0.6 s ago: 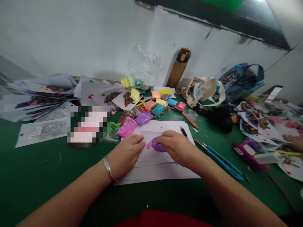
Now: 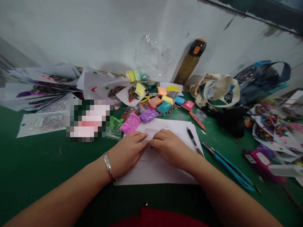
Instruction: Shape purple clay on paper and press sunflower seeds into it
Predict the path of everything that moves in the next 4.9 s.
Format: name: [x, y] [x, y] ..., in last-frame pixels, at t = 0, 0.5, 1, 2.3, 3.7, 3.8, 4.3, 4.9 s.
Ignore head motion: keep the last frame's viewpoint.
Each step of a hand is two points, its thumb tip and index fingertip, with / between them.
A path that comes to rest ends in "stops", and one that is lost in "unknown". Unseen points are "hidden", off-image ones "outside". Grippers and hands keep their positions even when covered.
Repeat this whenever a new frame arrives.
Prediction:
left hand: [146, 147]/[152, 146] [147, 147]/[152, 145] [147, 147]/[152, 146] [143, 144]/[152, 139] stops
right hand: [155, 146]/[151, 148] [157, 144]/[154, 147] [157, 144]/[152, 146] [187, 133]/[183, 136] [158, 155]/[153, 143] [157, 156]/[152, 145] [159, 156]/[154, 144] [160, 154]/[157, 139]

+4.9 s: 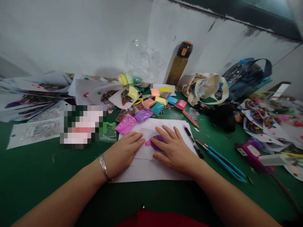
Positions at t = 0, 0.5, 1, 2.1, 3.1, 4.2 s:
right hand: [155, 155]/[151, 140] [155, 150]/[152, 135] [155, 151]/[152, 137] [160, 168]/[154, 149] [160, 159]/[158, 139] [168, 165]/[164, 146]

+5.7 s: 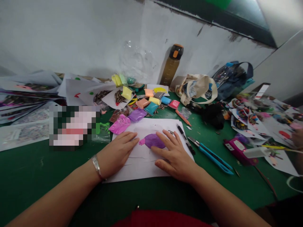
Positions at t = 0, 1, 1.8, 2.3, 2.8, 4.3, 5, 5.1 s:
left hand: [132, 146]/[140, 140] [132, 146]/[141, 140] [126, 150]/[144, 141] [125, 149]/[144, 140] [125, 150]/[143, 141] [126, 146]/[133, 144] [120, 132]/[121, 121] [123, 127]/[124, 118]

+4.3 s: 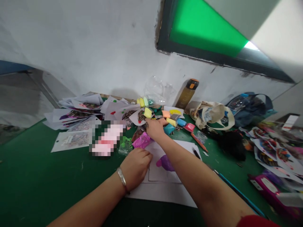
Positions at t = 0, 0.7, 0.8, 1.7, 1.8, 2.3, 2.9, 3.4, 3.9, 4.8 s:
black clay in clear plastic bag: hidden [168, 131] [172, 135] [166, 160] [166, 160] [169, 162] stops
left hand: [149, 161]/[154, 160] [143, 147]/[144, 137] [147, 143]/[147, 134] [174, 157]/[171, 157] [175, 157]/[170, 159] [177, 160]/[173, 160] [178, 160]/[170, 162] [176, 157]/[171, 160] [179, 151]/[167, 160] [177, 148]/[168, 161]
right hand: [148, 127]/[145, 123] [177, 130]/[177, 122] [182, 134]/[182, 126] [176, 155]/[180, 159] [175, 157]/[180, 160] [183, 158]/[183, 163] [175, 163]/[182, 166] [183, 159]/[182, 164] [177, 162]/[179, 164] [178, 155]/[177, 162]

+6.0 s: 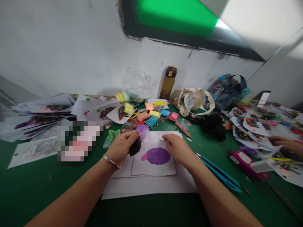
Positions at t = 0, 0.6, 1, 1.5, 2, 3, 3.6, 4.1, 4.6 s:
black clay in clear plastic bag: [136, 145] [133, 143] [132, 143] [135, 145] [139, 150] [142, 155] [142, 158] [140, 158] [143, 153]
left hand: [142, 131]/[138, 142] [138, 128]/[136, 139] [138, 130]/[136, 139] [141, 132]/[138, 143] [145, 136]/[141, 146] [150, 147]/[148, 149] [150, 149]/[149, 152] [151, 148]/[148, 153] [149, 141]/[150, 143]
right hand: [168, 141]/[161, 137] [162, 146]/[154, 143] [163, 147]/[153, 143] [164, 138]/[157, 134] [154, 145]/[153, 141] [152, 152]/[158, 154] [156, 145]/[161, 154] [152, 158]/[155, 156] [158, 152]/[159, 155]

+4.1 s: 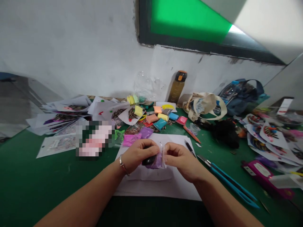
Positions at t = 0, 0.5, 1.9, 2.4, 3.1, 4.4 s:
black clay in clear plastic bag: [151, 158] [153, 154] [156, 157] [158, 158] [157, 157] [153, 151]
left hand: [161, 149]/[158, 154] [160, 142]/[159, 144] [161, 147]/[161, 152] [162, 149]/[161, 153] [161, 147]/[161, 152] [158, 137]/[155, 143]
right hand: [162, 159]/[165, 157] [167, 154]/[169, 157] [161, 159]/[160, 159] [164, 163]/[162, 163] [163, 159]/[163, 161] [162, 152]/[157, 150]

